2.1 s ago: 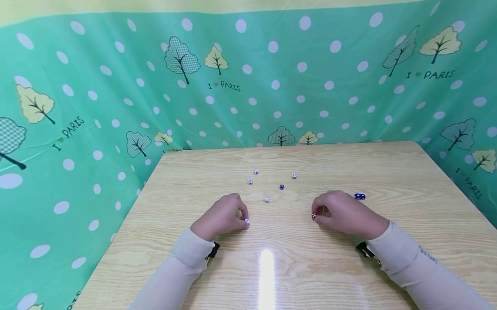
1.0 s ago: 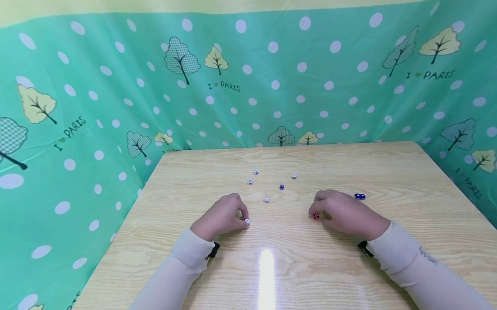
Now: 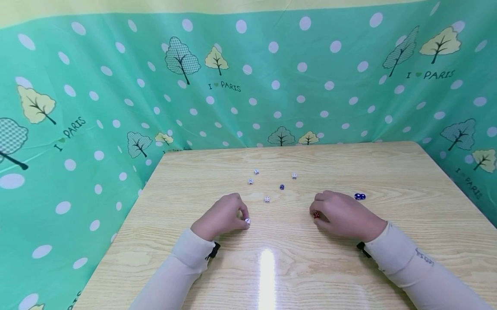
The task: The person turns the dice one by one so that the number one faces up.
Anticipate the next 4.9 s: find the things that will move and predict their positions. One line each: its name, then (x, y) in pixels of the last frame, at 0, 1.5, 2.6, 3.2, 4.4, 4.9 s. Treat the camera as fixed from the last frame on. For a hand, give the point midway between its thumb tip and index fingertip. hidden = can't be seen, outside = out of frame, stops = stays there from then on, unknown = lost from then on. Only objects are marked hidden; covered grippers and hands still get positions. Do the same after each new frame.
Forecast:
red die: (316, 215) (315, 217) (317, 216) (318, 214) (350, 190) (353, 192)
right hand: (314, 220) (314, 221) (316, 220) (318, 219) (349, 194) (350, 196)

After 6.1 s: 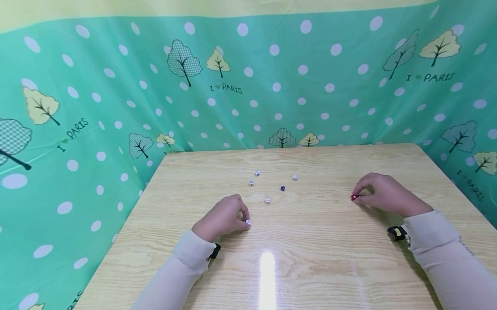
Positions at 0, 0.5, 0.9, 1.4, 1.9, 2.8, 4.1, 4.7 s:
white die: (295, 177) (295, 177) (295, 177) (295, 177) (295, 177) (297, 182) (307, 217) (305, 220)
right hand: (353, 201) (353, 202) (343, 195) (313, 186) (296, 180) (295, 185) (305, 221) (304, 221)

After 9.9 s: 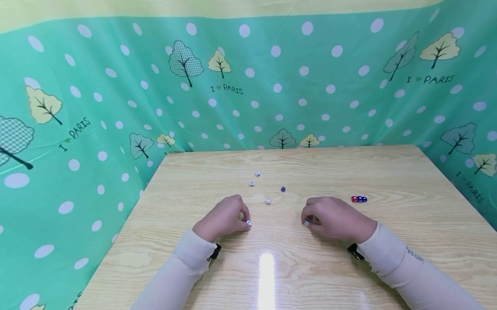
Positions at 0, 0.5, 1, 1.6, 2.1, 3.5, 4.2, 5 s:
white die: (307, 223) (307, 222) (308, 222) (308, 221) (308, 221) (307, 222) (308, 221) (318, 210)
right hand: (304, 227) (305, 225) (307, 225) (306, 227) (307, 227) (306, 226) (306, 226) (316, 213)

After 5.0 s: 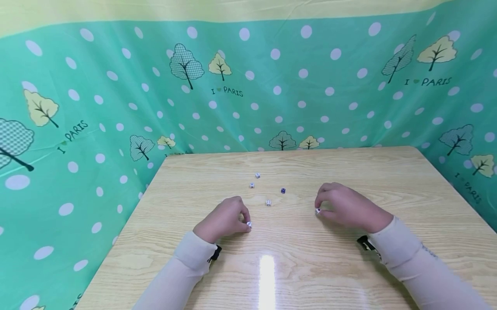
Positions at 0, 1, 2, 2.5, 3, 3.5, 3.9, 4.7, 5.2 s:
white die: (318, 211) (346, 196) (350, 201) (351, 201) (351, 201) hidden hidden hidden (351, 201)
right hand: (316, 214) (345, 198) (350, 204) (350, 204) (350, 205) (341, 199) (314, 196) (285, 195) (281, 194)

